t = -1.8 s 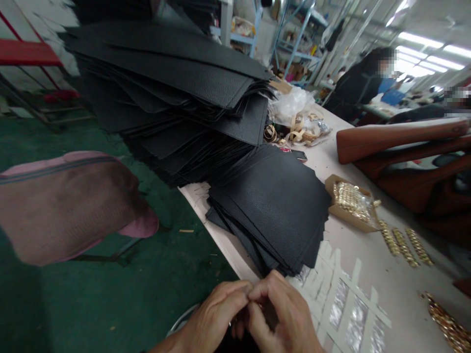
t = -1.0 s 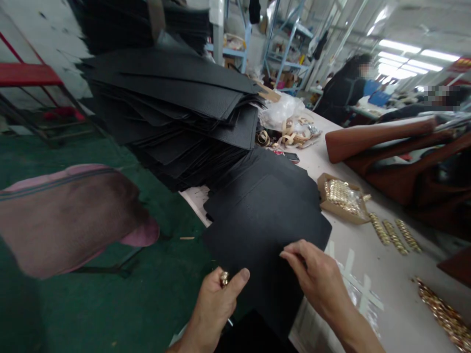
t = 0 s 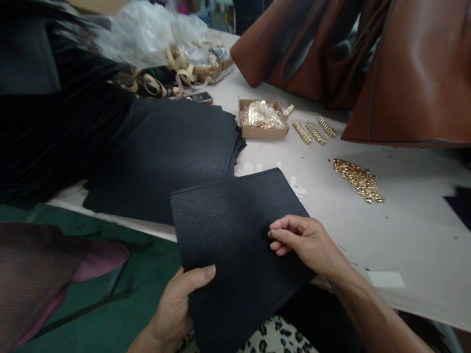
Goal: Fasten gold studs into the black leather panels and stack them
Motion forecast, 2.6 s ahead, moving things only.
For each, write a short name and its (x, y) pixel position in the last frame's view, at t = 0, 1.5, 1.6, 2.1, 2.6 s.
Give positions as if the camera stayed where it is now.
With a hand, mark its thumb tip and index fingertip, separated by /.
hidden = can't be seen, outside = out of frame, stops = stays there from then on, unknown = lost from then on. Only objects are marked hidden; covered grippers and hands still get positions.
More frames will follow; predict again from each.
black leather panel: (239, 250) (266, 236) (264, 236) (274, 222) (271, 228)
handful of gold studs: hidden hidden hidden (194, 208) (215, 290)
right hand: (268, 231)/(268, 232) (324, 255)/(322, 263) (328, 257)/(326, 266) (319, 262)/(318, 275) (309, 256)/(306, 265)

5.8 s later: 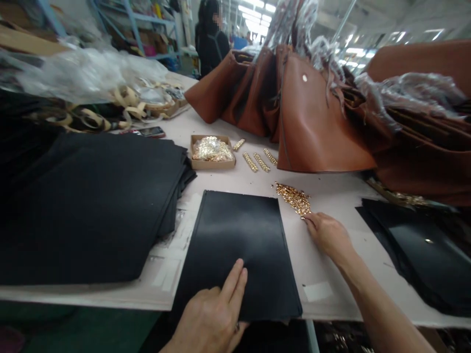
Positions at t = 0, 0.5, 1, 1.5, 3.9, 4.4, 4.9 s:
black leather panel: (239, 253) (244, 253) (245, 250) (245, 245) outside outside (377, 253)
gold stud: hidden hidden (303, 221) (241, 270) (413, 207) (428, 241) hidden
left hand: (228, 316)/(244, 273) (233, 319)/(246, 273) (238, 324)/(246, 273) (230, 314)/(244, 281) unknown
right hand: (306, 220)/(303, 219) (306, 218)/(306, 221) (306, 224)/(304, 226) (246, 268)/(243, 274) outside outside unknown

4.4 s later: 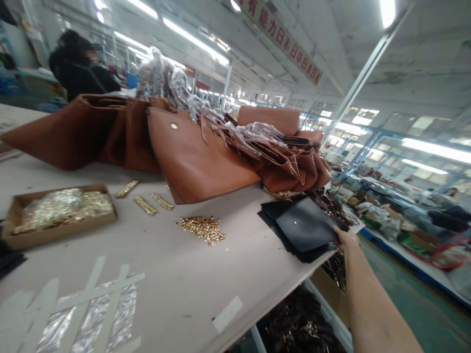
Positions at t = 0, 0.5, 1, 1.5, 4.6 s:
black leather panel: (306, 225) (233, 250) stops
gold stud: (296, 223) hidden hidden hidden (288, 230)

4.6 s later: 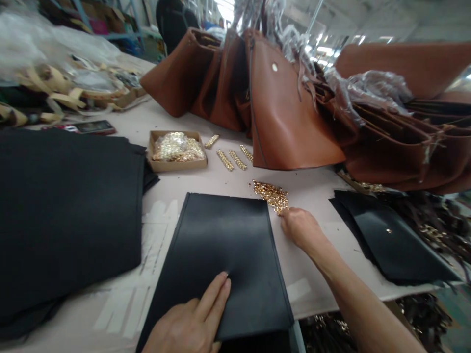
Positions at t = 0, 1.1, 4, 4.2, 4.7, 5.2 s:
handful of gold studs: hidden hidden (172, 349) outside hidden hidden
gold stud: (280, 213) (226, 279) hidden hidden hidden hidden
right hand: (286, 217)/(284, 219) (229, 276)/(227, 286) unknown

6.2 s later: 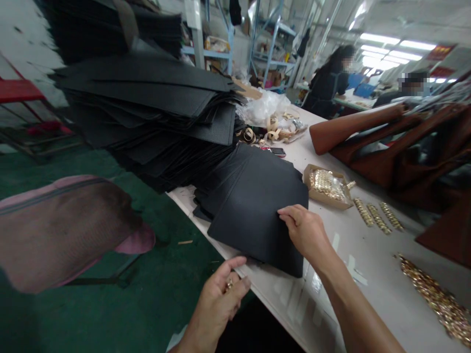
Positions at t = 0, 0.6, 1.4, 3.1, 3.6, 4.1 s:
black leather panel: (261, 211) (306, 299) (327, 298) (370, 323) (365, 320) (361, 316)
handful of gold studs: (229, 284) (253, 303) (277, 298) hidden hidden hidden
left hand: (249, 274)/(245, 267) (285, 313)/(256, 333) (308, 316)/(295, 319) (327, 344)/(361, 323) unknown
right hand: (283, 216)/(276, 216) (342, 313)/(332, 308) (315, 291)/(308, 291) unknown

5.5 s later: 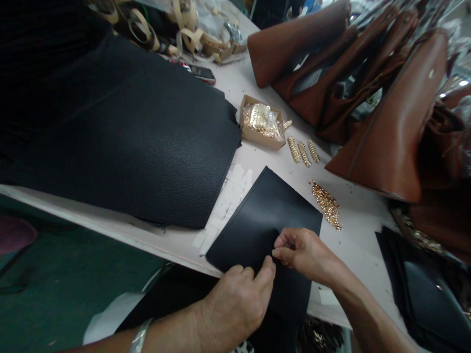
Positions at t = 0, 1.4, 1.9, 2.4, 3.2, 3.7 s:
black leather panel: (271, 235) outside outside (468, 299) hidden hidden
black leather panel: (144, 142) (144, 142) (144, 142) (144, 142) (144, 142) (171, 176)
gold stud: (273, 256) (456, 288) hidden hidden hidden hidden
right hand: (276, 251)/(277, 254) outside unknown

